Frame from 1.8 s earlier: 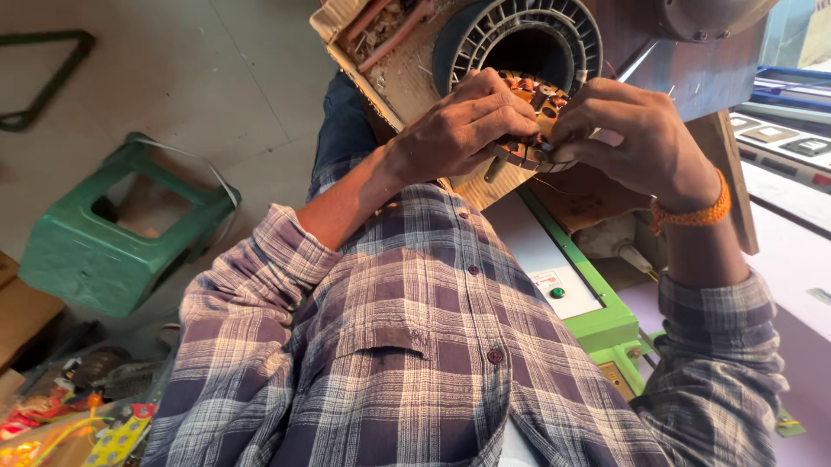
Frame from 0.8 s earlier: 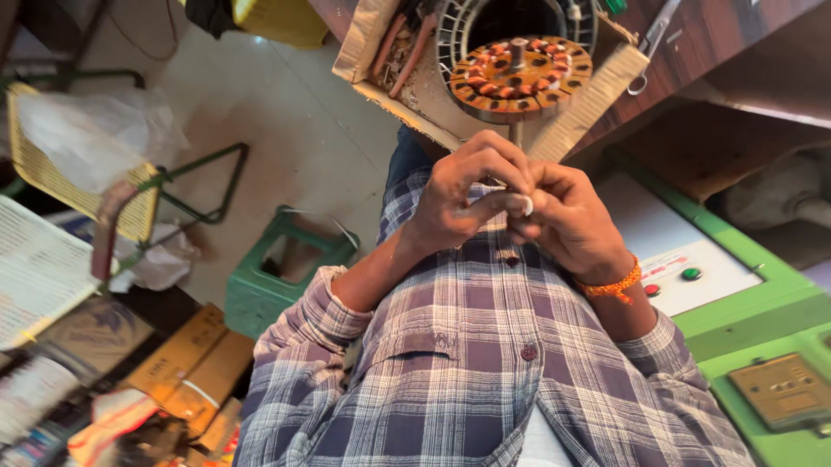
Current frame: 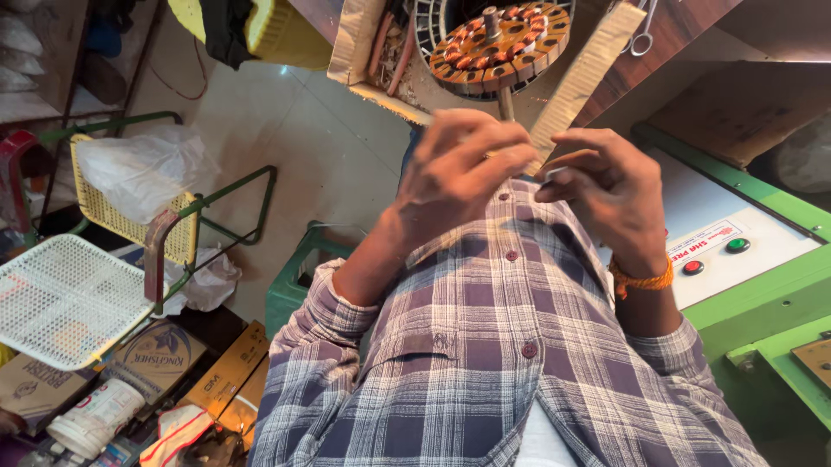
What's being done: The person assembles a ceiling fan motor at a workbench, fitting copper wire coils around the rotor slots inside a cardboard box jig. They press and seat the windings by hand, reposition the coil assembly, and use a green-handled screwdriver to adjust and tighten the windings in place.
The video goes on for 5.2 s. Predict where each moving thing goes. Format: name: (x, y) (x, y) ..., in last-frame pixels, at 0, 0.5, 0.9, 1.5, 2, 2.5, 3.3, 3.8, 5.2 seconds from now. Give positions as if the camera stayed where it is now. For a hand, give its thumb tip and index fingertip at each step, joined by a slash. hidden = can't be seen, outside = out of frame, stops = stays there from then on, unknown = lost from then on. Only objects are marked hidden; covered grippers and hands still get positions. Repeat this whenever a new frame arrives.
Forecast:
copper-wound fan stator with shaft: (500, 48) (510, 12) outside outside outside outside outside outside outside
small white insulation paper piece: (552, 175) (528, 65) (518, 30) (527, 31) outside outside outside (523, 8) hidden
left hand: (508, 163)/(527, 145) (497, 33)/outside (496, 14)/outside outside outside outside outside (487, 27)/outside (493, 6)/outside
right hand: (563, 171)/(562, 151) (537, 60)/(547, 59) (529, 31)/(537, 29) (545, 7)/(548, 4) outside outside outside (536, 14)/(539, 4) (531, 5)/outside

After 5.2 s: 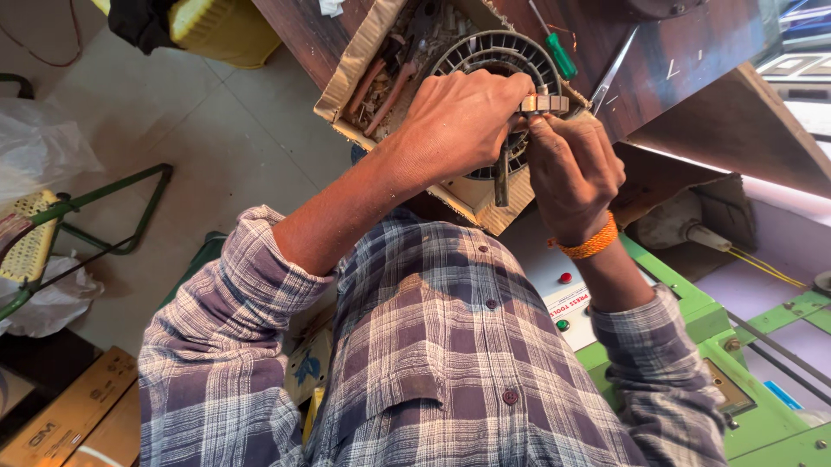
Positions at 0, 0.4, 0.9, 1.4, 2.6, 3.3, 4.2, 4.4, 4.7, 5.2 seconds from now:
copper-wound fan stator with shaft: (530, 105) (526, 109) (518, 124) (496, 146) (492, 147) (474, 145) (501, 125) (500, 118) (501, 115) (495, 103)
short green-handled screwdriver: (554, 45) (554, 45) (554, 45) (554, 45) (554, 45) (554, 45) (554, 58) (558, 62) (657, 69) (641, 143)
left hand: (504, 116)/(515, 99) (508, 124)/(513, 106) (504, 140)/(523, 111) (498, 178)/(493, 141) (491, 167)/(486, 144) (454, 177)/(461, 148) (497, 138)/(521, 94) (501, 130)/(524, 75) (494, 137)/(523, 74) (490, 125)/(518, 68)
right hand: (537, 126)/(536, 117) (537, 139)/(531, 125) (529, 150)/(523, 142) (513, 174)/(520, 140) (511, 179)/(536, 147) (585, 184)/(576, 178) (542, 77)/(545, 37) (557, 58)/(558, 27) (683, 67)/(673, 50) (610, 128)/(699, 90)

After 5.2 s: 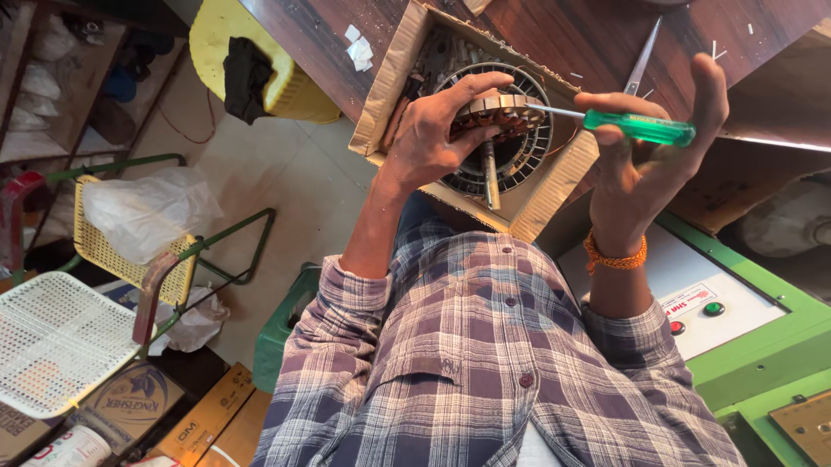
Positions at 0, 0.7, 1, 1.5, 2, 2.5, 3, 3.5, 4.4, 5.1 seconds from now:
copper-wound fan stator with shaft: (493, 112) (494, 113) (489, 113) (492, 107) (492, 111) (498, 111) (503, 124) (490, 134) (449, 119) (449, 119)
short green-handled screwdriver: (613, 123) (591, 101) (576, 94) (541, 120) (549, 81) (555, 117) (644, 39) (608, 16) outside outside
left hand: (495, 132)/(506, 76) (499, 138)/(508, 82) (502, 132)/(508, 80) (502, 120)/(512, 88) (514, 124)/(530, 89) (525, 123)/(525, 70) (506, 131)/(511, 106) (479, 154)/(486, 121) (340, 78)/(335, 63) (306, 86)/(307, 75)
right hand: (602, 115)/(703, 60) (576, 103)/(666, 50) (560, 95)/(640, 35) (523, 116)/(562, 100) (545, 76)/(577, 39) (542, 112)/(559, 81) (626, 44)/(641, 22) (535, 152)/(527, 108) (651, 75)/(665, 72) (557, 144)/(576, 147)

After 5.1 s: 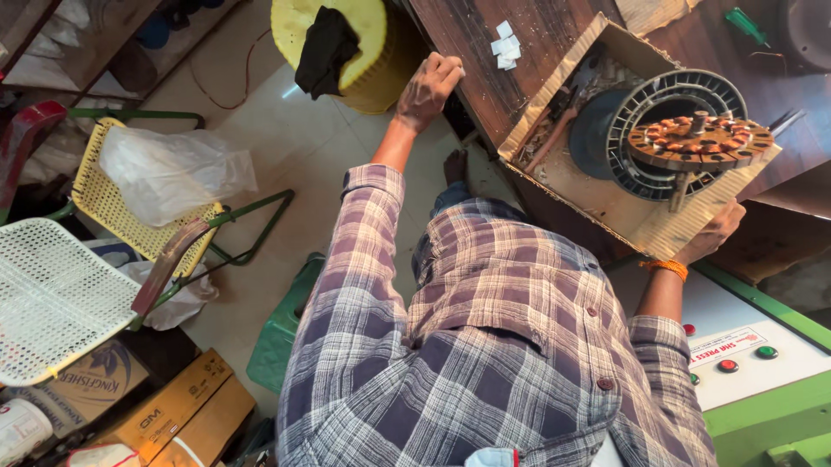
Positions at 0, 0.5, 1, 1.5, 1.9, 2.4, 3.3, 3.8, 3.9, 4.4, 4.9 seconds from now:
steel scissors: (783, 123) (736, 156) (684, 191) (629, 229) (606, 223) (620, 219) (718, 131) stops
small white insulation paper piece: hidden (442, 41) (503, 47) (636, 177) (637, 180) (652, 185) (662, 214) (635, 211) (636, 210) (631, 209) (647, 197)
left hand: (456, 77)/(465, 66) (445, 24)/(448, 17) (502, 43)/(510, 34) (635, 171)/(640, 167) (642, 169)/(640, 172) (659, 175)/(655, 179) (644, 206)/(643, 205) (633, 202)/(635, 200) (629, 203)/(630, 202) (637, 202)/(641, 197) (641, 208)/(650, 202)
right hand: (696, 183)/(715, 188) (683, 187)/(712, 186) (677, 224)/(693, 204) (590, 283)/(590, 246) (571, 283)/(571, 240) (586, 281)/(586, 251) (702, 217)/(711, 197) (647, 221)/(657, 218) (643, 224)/(654, 222) (644, 207)/(642, 197) (649, 199)/(663, 186)

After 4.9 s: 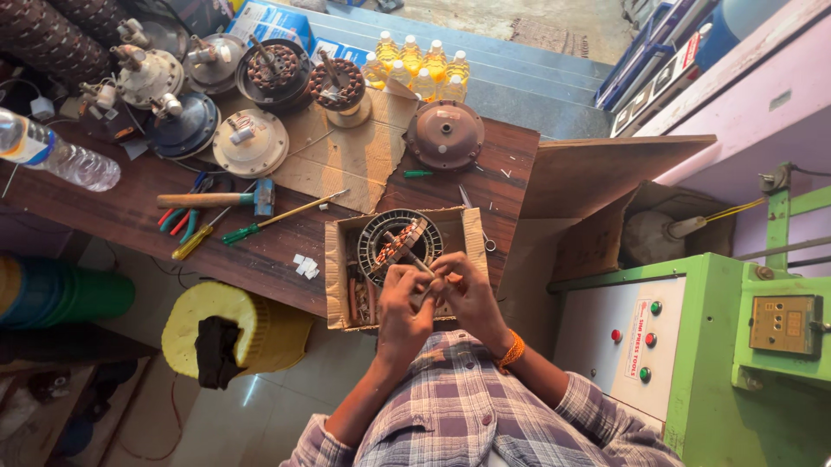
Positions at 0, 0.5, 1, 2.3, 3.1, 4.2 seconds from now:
small white insulation paper piece: (430, 282) (429, 293) (433, 304) (447, 316) (496, 267) (479, 277)
left hand: (432, 291)/(430, 284) (429, 293)/(427, 288) (428, 304)/(426, 300) (445, 323)/(443, 311) (440, 270)/(420, 235) (413, 246)/(397, 222)
right hand: (436, 281)/(435, 268) (430, 296)/(434, 290) (437, 304)/(437, 296) (454, 313)/(455, 319) (500, 269)/(497, 266) (482, 276)/(477, 278)

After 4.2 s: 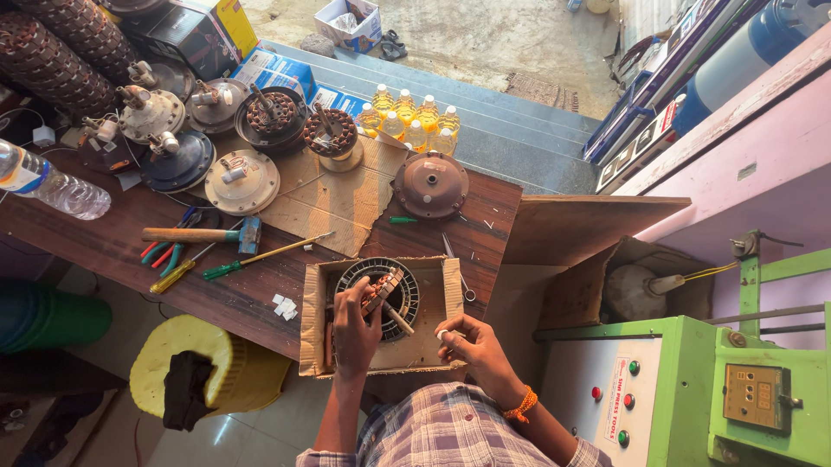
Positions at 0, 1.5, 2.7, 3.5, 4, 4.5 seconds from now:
copper-wound fan stator with shaft: (380, 292) (397, 280) (400, 285) (408, 276) (405, 275) (413, 329)
small white insulation paper piece: (443, 335) (390, 285) (378, 284) hidden hidden hidden
left hand: (381, 300)/(364, 277) (390, 297)/(381, 264) (375, 295)/(372, 278) (369, 294)/(365, 275) (368, 302)/(367, 278) (387, 348)/(370, 321)
right hand: (446, 334)/(441, 335) (401, 283)/(394, 281) (386, 285)/(385, 280) (391, 295)/(369, 288) (391, 306)/(373, 295) (397, 337)/(387, 317)

